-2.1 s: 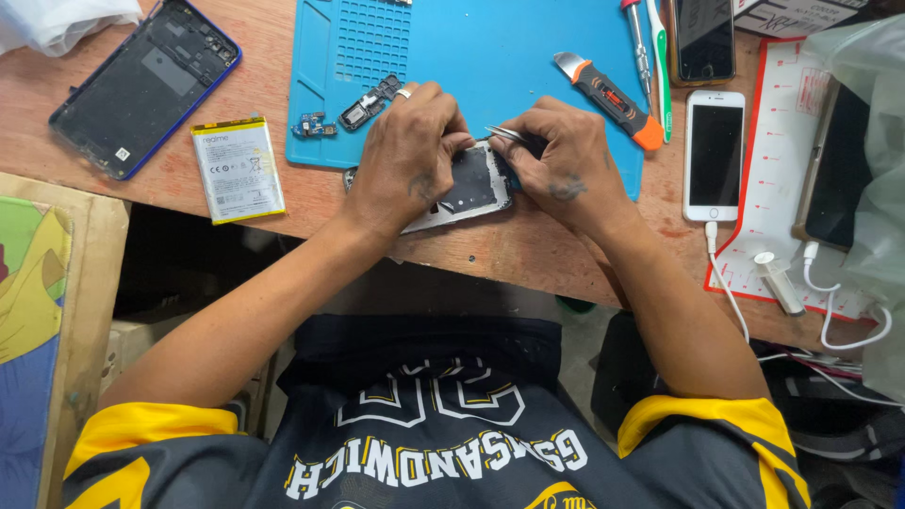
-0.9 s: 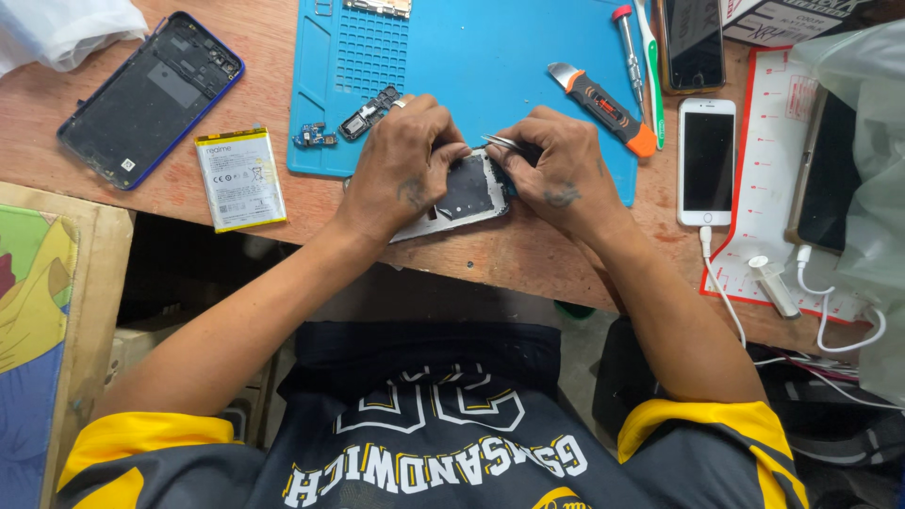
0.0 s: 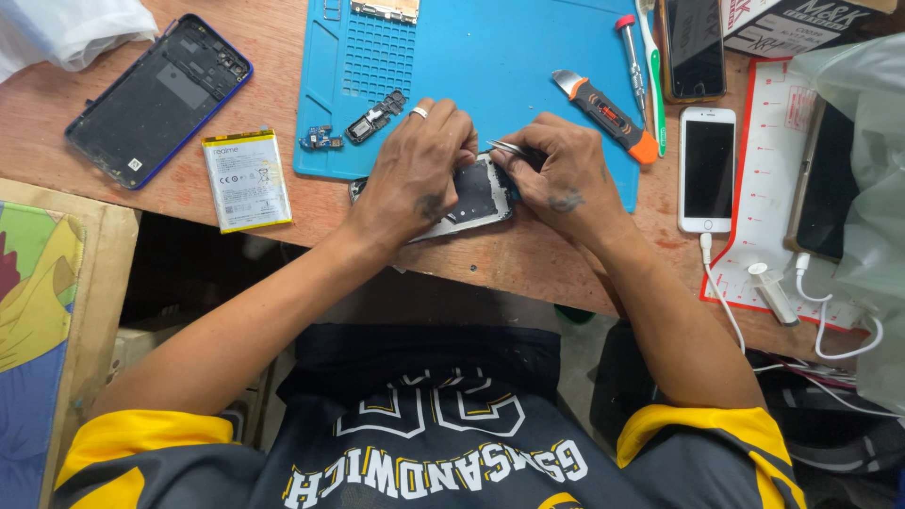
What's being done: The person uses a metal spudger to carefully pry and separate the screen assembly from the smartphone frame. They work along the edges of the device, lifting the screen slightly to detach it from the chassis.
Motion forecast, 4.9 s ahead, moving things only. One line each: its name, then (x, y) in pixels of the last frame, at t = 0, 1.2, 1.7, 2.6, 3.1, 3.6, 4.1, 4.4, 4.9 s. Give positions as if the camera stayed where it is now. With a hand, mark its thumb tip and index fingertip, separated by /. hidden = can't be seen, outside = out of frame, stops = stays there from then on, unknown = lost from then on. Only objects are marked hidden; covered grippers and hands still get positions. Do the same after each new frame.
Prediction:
black and silver smartphone frame: (433, 201) (437, 202) (439, 203) (439, 227) (392, 170) (433, 184) (435, 197) (442, 199) (444, 215)
metal tweezers: (522, 153) (525, 151) (525, 152) (526, 140) (519, 171) (622, 316) (623, 341) (585, 326) hidden
left hand: (462, 148)/(461, 153) (467, 141)/(464, 146) (468, 152)/(463, 159) (479, 267)/(472, 178) (437, 206)/(390, 120) (479, 224)/(460, 153) (485, 248)/(470, 164) (477, 257)/(447, 160) (470, 264)/(462, 178)
right hand: (497, 154)/(500, 147) (500, 153)/(503, 144) (500, 155)/(505, 147) (498, 146)/(504, 132) (511, 180)/(529, 179) (608, 331)/(600, 298) (576, 337)/(578, 340) (579, 336)/(552, 293) (546, 210)/(524, 191)

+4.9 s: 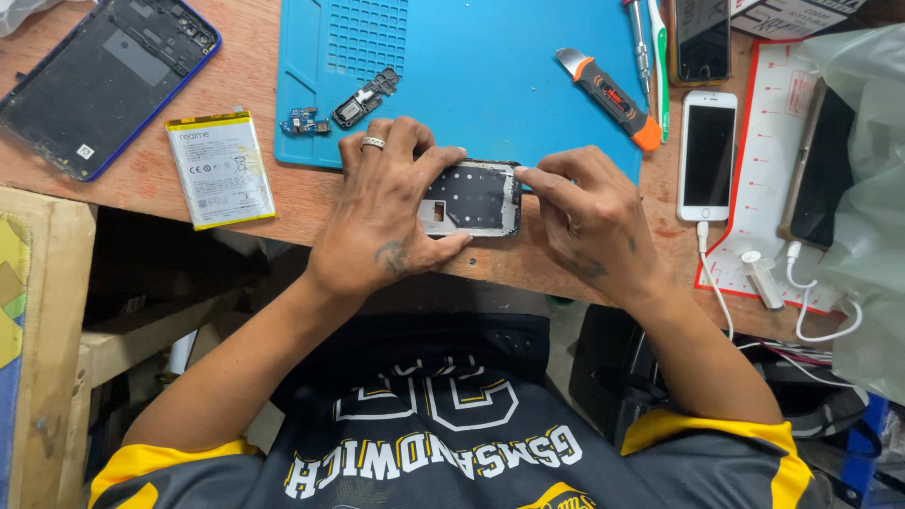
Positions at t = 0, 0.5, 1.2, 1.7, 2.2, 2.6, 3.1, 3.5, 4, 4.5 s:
metal tweezers: hidden hidden (561, 176) (556, 161) (554, 162) (552, 163) (550, 164) (549, 162) stops
right hand: (544, 192)/(524, 173) (529, 192)/(512, 167) (522, 189)/(501, 169) (531, 191)/(491, 166) (531, 175)/(501, 163) (525, 195)/(505, 171) (528, 186)/(490, 168) (540, 180)/(505, 163) (513, 189)/(490, 169) (519, 183)/(487, 165)

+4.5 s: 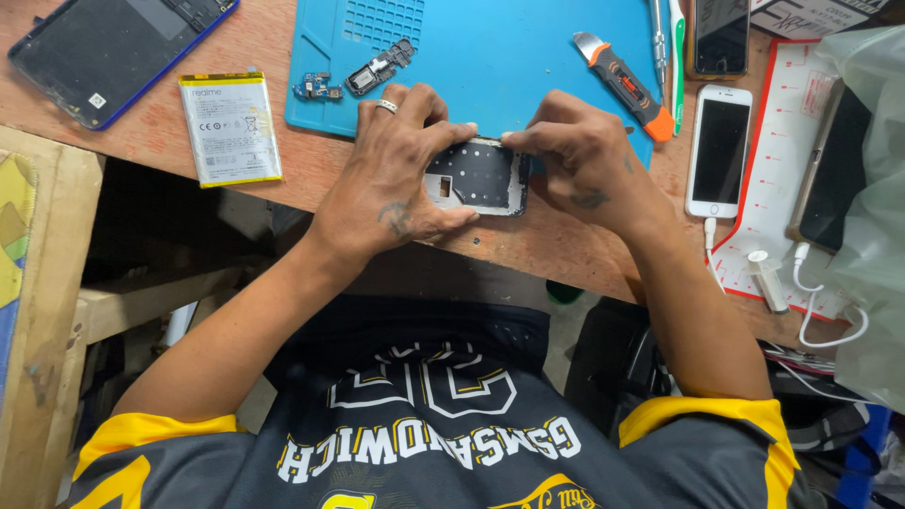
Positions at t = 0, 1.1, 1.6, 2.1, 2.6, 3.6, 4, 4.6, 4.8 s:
black and silver smartphone frame: (445, 171) (449, 173) (448, 172) (489, 184) (502, 171) (484, 169) (482, 167) stops
metal tweezers: (566, 139) (554, 132) (536, 359) hidden hidden (577, 264) (567, 252) (557, 240) (555, 236)
left hand: (474, 233)/(471, 135) (475, 229)/(475, 135) (461, 254)/(445, 114) (461, 216)/(485, 129) (453, 197)/(449, 112) (527, 255)/(508, 160) (530, 254)/(505, 165) (521, 253)/(506, 162) (518, 254)/(505, 165)
right hand: (536, 164)/(506, 143) (540, 135)/(534, 123) (539, 360)/(528, 352) (582, 220)/(591, 167) (558, 231)/(600, 175) (558, 249)/(557, 214) (546, 241)/(545, 211) (540, 230)/(534, 206) (537, 226)/(530, 202)

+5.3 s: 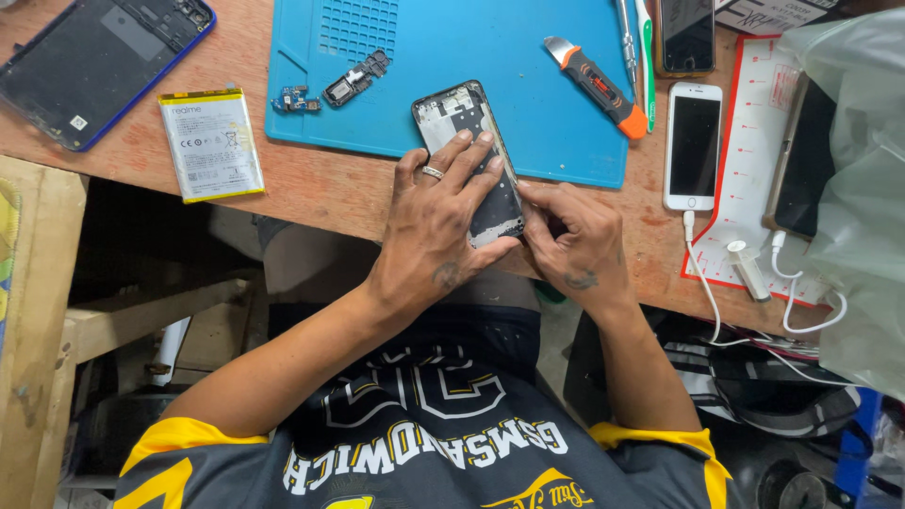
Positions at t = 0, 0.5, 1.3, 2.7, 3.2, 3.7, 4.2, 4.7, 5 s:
metal tweezers: (549, 219) (557, 235) (543, 231) hidden hidden (554, 222) (554, 226) (558, 220) (563, 210)
left hand: (510, 249)/(496, 165) (511, 247)/(496, 165) (512, 247)/(492, 168) (519, 240)/(483, 134) (515, 242)/(480, 138) (519, 239)/(477, 130) (526, 240)/(478, 130) stops
right hand: (527, 205)/(523, 184) (535, 221)/(531, 200) (527, 217)/(521, 191) (534, 225)/(527, 192) (521, 204)/(510, 174) (537, 215)/(529, 183) (538, 217)/(526, 183) (539, 213)/(526, 180) (538, 205)/(534, 177)

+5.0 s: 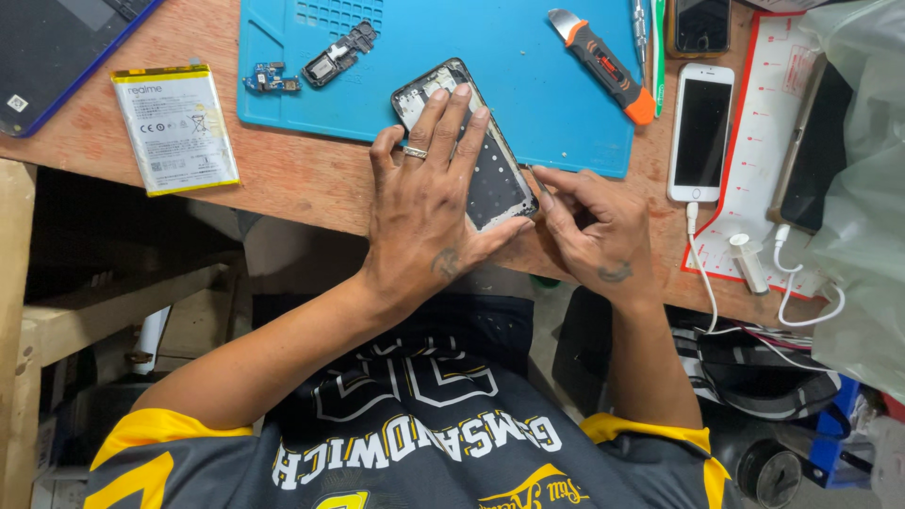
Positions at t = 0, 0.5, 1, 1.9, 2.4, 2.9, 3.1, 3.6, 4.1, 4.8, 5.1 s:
metal tweezers: (567, 202) (559, 224) (551, 222) (543, 202) (554, 227) (545, 202) (541, 193) (565, 182) (514, 144) (569, 199) (565, 275)
left hand: (529, 228)/(480, 111) (520, 235)/(480, 115) (518, 236)/(479, 117) (514, 234)/(476, 116) (517, 234)/(478, 116) (514, 237)/(474, 123) (514, 238)/(473, 122) (517, 212)/(484, 120) (510, 213)/(483, 129) (517, 198)/(490, 118) (524, 263)/(517, 264)
right hand: (541, 196)/(538, 166) (541, 219)/(528, 179) (528, 207)/(522, 173) (528, 194)/(515, 164) (534, 214)/(528, 182) (524, 201)/(510, 166) (521, 188)/(509, 156) (543, 173)/(548, 165) (515, 171)/(539, 164) (563, 206)/(556, 185) (557, 285)/(538, 259)

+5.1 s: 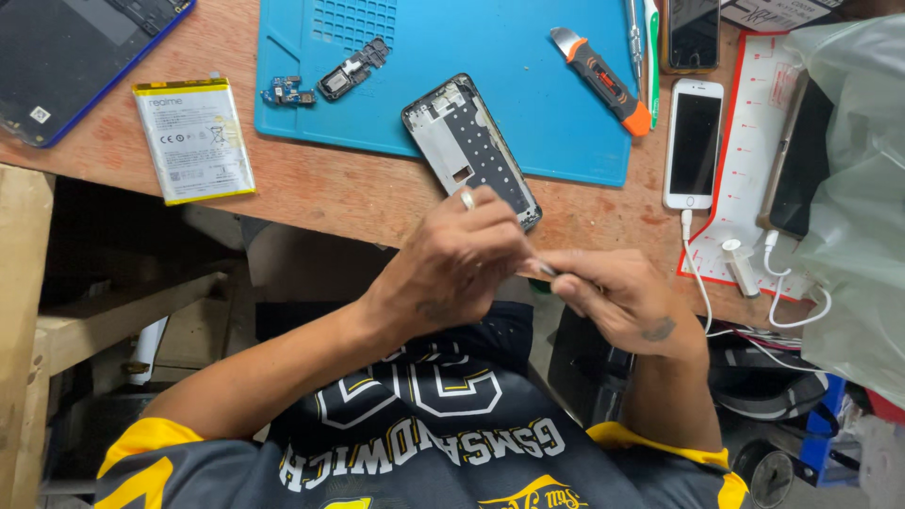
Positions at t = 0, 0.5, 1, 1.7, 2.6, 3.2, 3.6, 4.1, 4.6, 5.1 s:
metal tweezers: (563, 276) (570, 240) (561, 241) (553, 193) hidden hidden hidden hidden hidden hidden
left hand: (524, 263)/(517, 264) (511, 219)/(498, 167) (515, 228)/(481, 126) (512, 230)/(482, 124) (508, 226)/(477, 124) stops
right hand: (555, 285)/(536, 260) (551, 232)/(551, 197) (540, 227)/(531, 183) (542, 192)/(525, 156) (528, 220)/(518, 171) (522, 197)/(508, 154) (535, 220)/(522, 179) (527, 216)/(511, 170) (542, 209)/(515, 162) (528, 198)/(506, 155)

